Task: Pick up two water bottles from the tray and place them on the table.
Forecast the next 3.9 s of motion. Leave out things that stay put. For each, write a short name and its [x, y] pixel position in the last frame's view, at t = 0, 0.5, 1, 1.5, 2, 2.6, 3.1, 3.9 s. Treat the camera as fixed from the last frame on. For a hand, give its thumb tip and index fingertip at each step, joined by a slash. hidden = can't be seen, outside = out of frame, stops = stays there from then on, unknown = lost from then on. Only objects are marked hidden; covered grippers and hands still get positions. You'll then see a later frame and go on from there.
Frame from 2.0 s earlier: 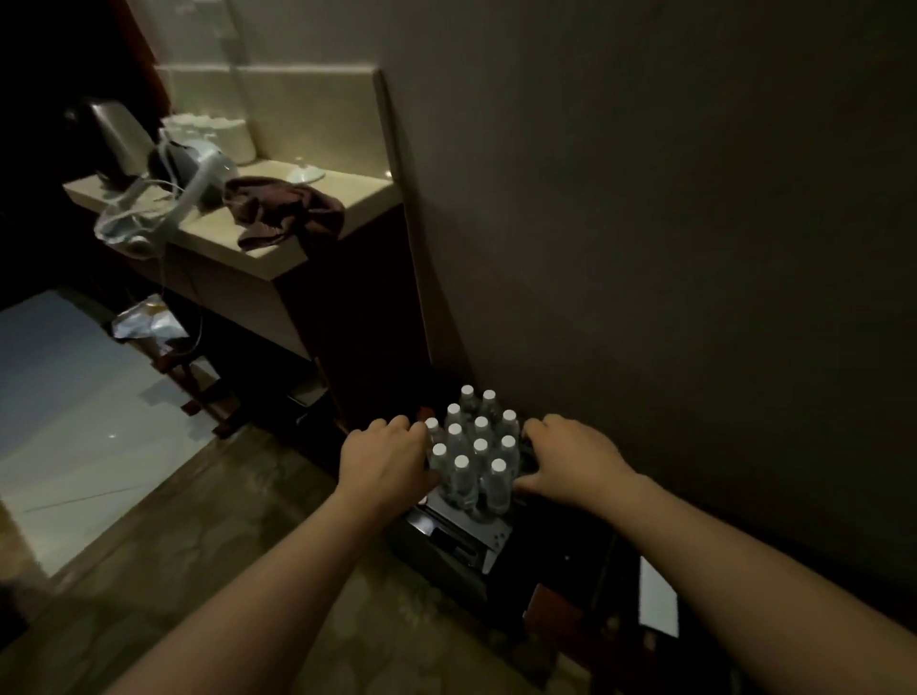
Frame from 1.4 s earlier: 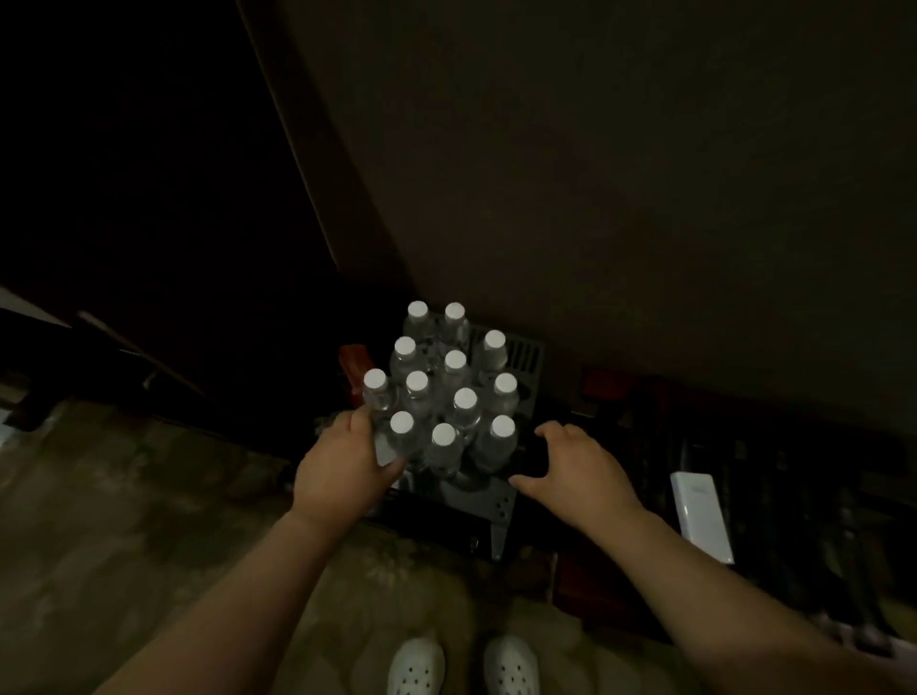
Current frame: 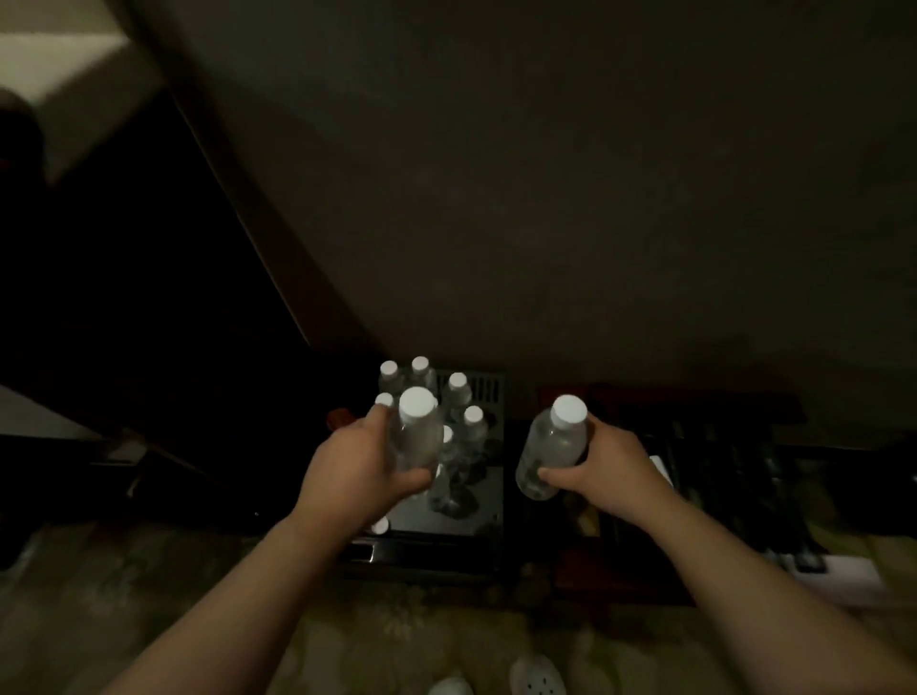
clear water bottle with white cap: [417, 438] outside hidden hidden hidden hidden hidden outside
clear water bottle with white cap: [552, 449] outside hidden hidden hidden hidden hidden outside
left hand: [434, 472]/[400, 425] outside unknown
right hand: [537, 474]/[550, 421] outside unknown

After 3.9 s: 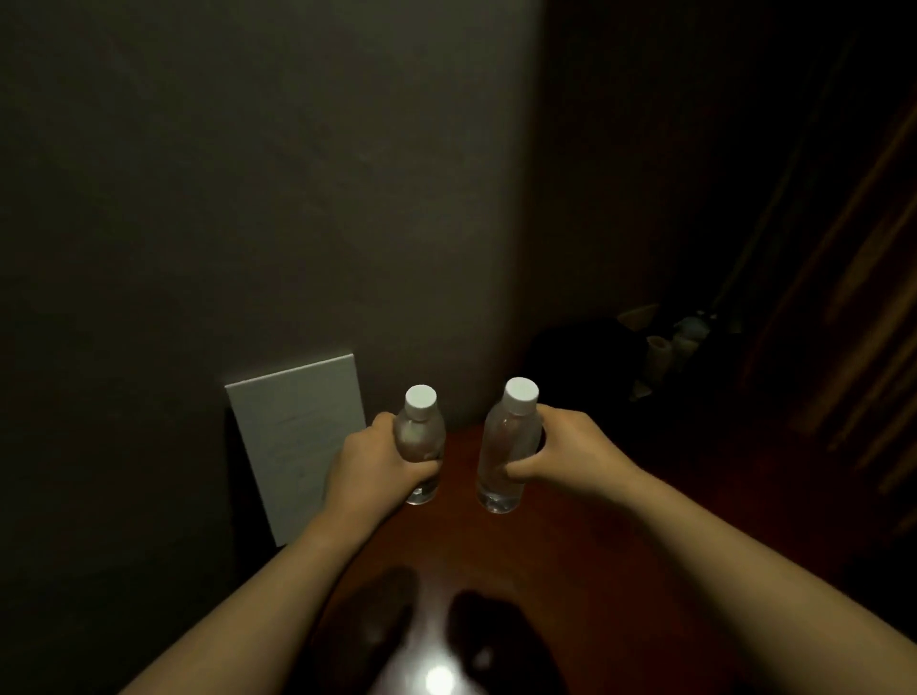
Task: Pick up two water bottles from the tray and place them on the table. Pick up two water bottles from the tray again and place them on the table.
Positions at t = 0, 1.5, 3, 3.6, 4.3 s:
clear water bottle with white cap: [420, 444] [397, 423] [398, 528] hidden hidden
clear water bottle with white cap: [509, 447] [421, 422] [433, 514] hidden hidden
left hand: [443, 464]/[407, 437] [408, 441]/[375, 427] outside unknown
right hand: [504, 474]/[509, 439] [420, 445]/[418, 424] outside unknown

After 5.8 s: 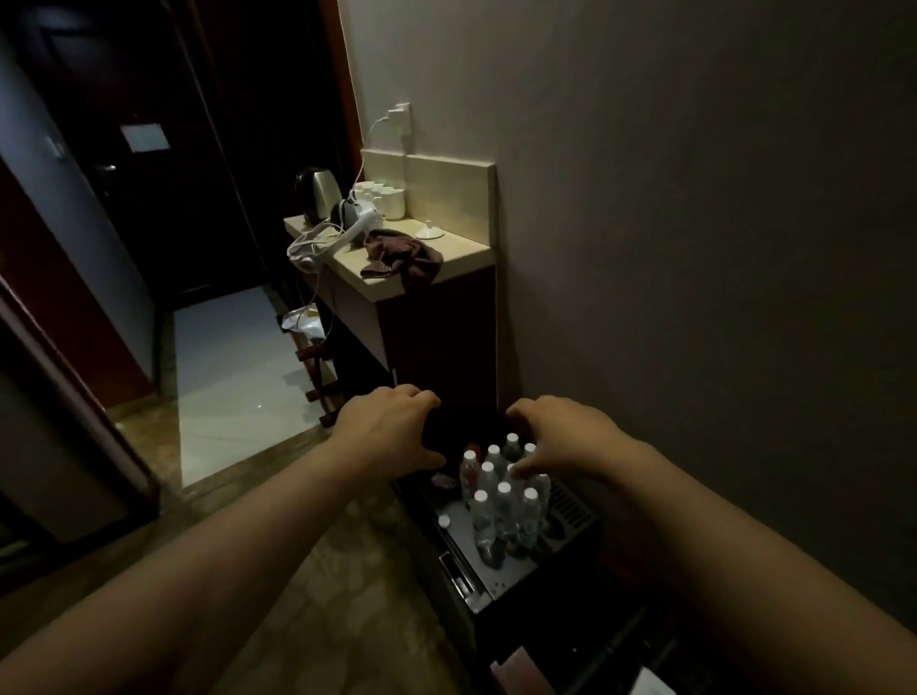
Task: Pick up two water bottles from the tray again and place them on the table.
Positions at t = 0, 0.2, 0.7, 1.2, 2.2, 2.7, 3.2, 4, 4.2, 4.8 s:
clear water bottle with white cap: [471, 479] [471, 479] [471, 479] [471, 479] [470, 475] [460, 447] [466, 370] outside hidden hidden
clear water bottle with white cap: [483, 520] [483, 520] [483, 520] [483, 520] [483, 519] [477, 487] [481, 414] hidden hidden hidden
left hand: [450, 452]/[444, 386] [438, 409]/[434, 359] [440, 392]/[454, 367] [449, 443]/[459, 426] [475, 485]/[473, 463] [457, 460]/[467, 437] [453, 389]/[476, 361] outside unknown
right hand: [508, 468]/[506, 406] [482, 420]/[485, 372] [463, 407]/[487, 380] [457, 472]/[491, 469] [471, 510]/[493, 520] [461, 483]/[488, 485] [460, 411]/[501, 407] unknown

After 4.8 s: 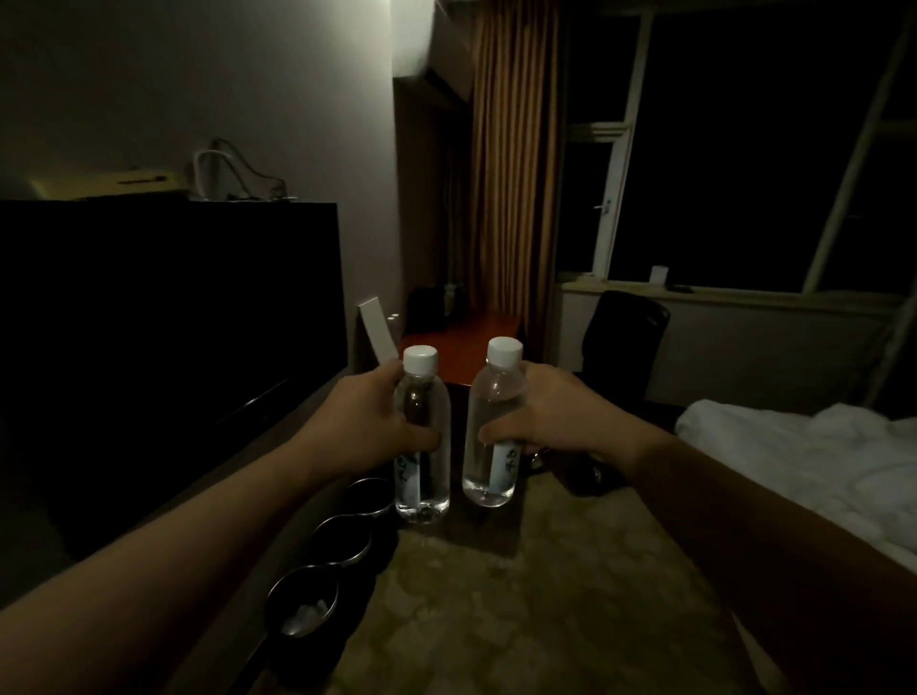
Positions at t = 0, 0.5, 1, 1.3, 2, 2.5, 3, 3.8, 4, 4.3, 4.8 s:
clear water bottle with white cap: [421, 434] [482, 340] [529, 292] [521, 288] [477, 270] [438, 275] [411, 297] [400, 331] stops
clear water bottle with white cap: [496, 423] [528, 331] [563, 286] [551, 282] [496, 267] [452, 272] [423, 294] [405, 324] stops
left hand: [434, 439]/[432, 387] [492, 340]/[489, 312] [535, 288]/[531, 274] [527, 284]/[524, 270] [484, 266]/[477, 257] [446, 270]/[435, 263] [420, 290]/[408, 286] [408, 321]/[398, 320] [406, 323]/[396, 321] [407, 320]/[390, 316] [419, 308]/[408, 307]
right hand: [477, 433]/[478, 386] [520, 333]/[523, 311] [557, 286]/[555, 273] [546, 283]/[544, 272] [494, 267]/[490, 260] [454, 271]/[447, 266] [428, 292]/[420, 289] [409, 319]/[403, 320] [407, 321]/[400, 321] [410, 321]/[400, 320] [426, 310]/[416, 308]

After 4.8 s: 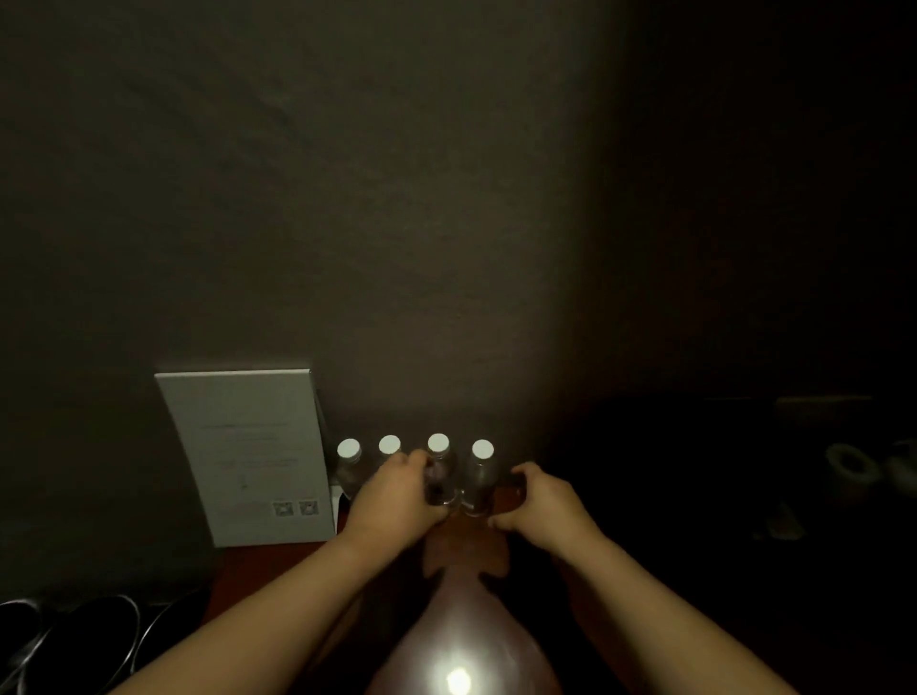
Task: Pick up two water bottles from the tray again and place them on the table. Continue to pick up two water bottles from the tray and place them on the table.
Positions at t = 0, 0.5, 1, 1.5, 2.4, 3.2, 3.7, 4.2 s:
left hand: [448, 507]/[430, 463] [239, 668]/[240, 572] unknown
right hand: [487, 529]/[511, 475] outside/[279, 579] unknown

